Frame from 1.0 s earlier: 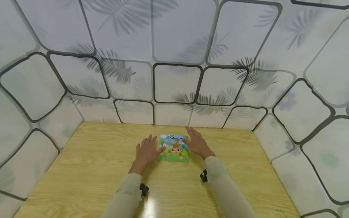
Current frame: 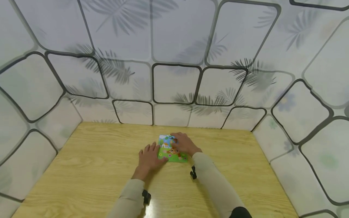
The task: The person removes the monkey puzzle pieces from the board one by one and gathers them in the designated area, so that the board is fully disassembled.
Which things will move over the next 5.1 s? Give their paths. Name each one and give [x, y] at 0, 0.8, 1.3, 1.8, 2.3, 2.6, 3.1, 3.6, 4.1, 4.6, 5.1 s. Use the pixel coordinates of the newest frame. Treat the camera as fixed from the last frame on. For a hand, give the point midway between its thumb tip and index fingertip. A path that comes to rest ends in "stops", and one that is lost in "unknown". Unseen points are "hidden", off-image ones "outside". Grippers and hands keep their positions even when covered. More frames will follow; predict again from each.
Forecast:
sky and tree corner puzzle piece: [165, 139] [165, 139] [165, 139] [165, 139] [165, 139] [165, 139] [162, 140] [162, 140] [163, 139] [168, 139] [172, 143]
right hand: [171, 138] [162, 140] [161, 140] [162, 141] [163, 141] [163, 141] [164, 141] [164, 140] [162, 139] [166, 136] [171, 140]

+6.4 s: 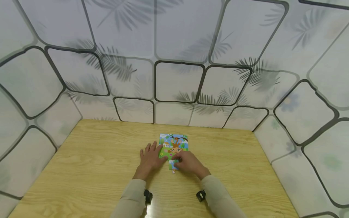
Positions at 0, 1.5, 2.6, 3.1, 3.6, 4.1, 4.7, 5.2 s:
right hand: [173, 162] [172, 144] [169, 139] [169, 139] [171, 137] [172, 138] [175, 138] [179, 144]

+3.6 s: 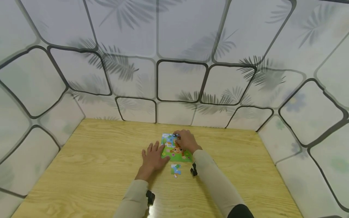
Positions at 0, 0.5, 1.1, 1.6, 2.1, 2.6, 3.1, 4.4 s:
branch and monkey tail puzzle piece: [176, 136] [176, 137] [178, 138] [180, 143] [186, 149] [187, 164] [187, 168] [188, 169]
right hand: [174, 137] [174, 137] [177, 138] [181, 144] [185, 152] [189, 161] [188, 166] [182, 144]

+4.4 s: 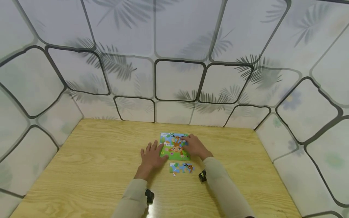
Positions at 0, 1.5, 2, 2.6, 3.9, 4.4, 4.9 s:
branch and leaves corner puzzle piece: [184, 137] [183, 138] [185, 137] [189, 146] [200, 169] stops
right hand: [181, 143] [180, 138] [184, 136] [189, 147] [199, 166] [186, 148] [174, 145]

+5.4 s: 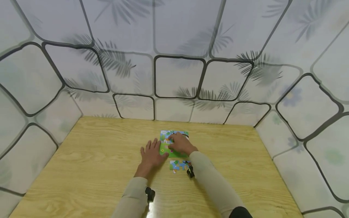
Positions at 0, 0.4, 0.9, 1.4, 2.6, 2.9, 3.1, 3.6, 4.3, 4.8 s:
little house puzzle piece: [166, 142] [167, 141] [169, 141] [175, 141] [175, 175] [175, 178] stops
right hand: [168, 143] [168, 143] [169, 140] [175, 141] [179, 172] [178, 174] [178, 170] [179, 150] [176, 142] [173, 140]

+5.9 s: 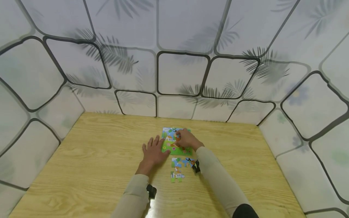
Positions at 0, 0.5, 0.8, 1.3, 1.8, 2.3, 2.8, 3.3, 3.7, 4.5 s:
monkey face puzzle piece: [177, 141] [177, 140] [177, 139] [177, 139] [178, 139] [177, 139] [177, 141] [181, 140] [190, 154] [191, 176]
right hand: [176, 139] [175, 138] [175, 138] [175, 137] [174, 137] [175, 139] [174, 140] [179, 140] [186, 154] [189, 171]

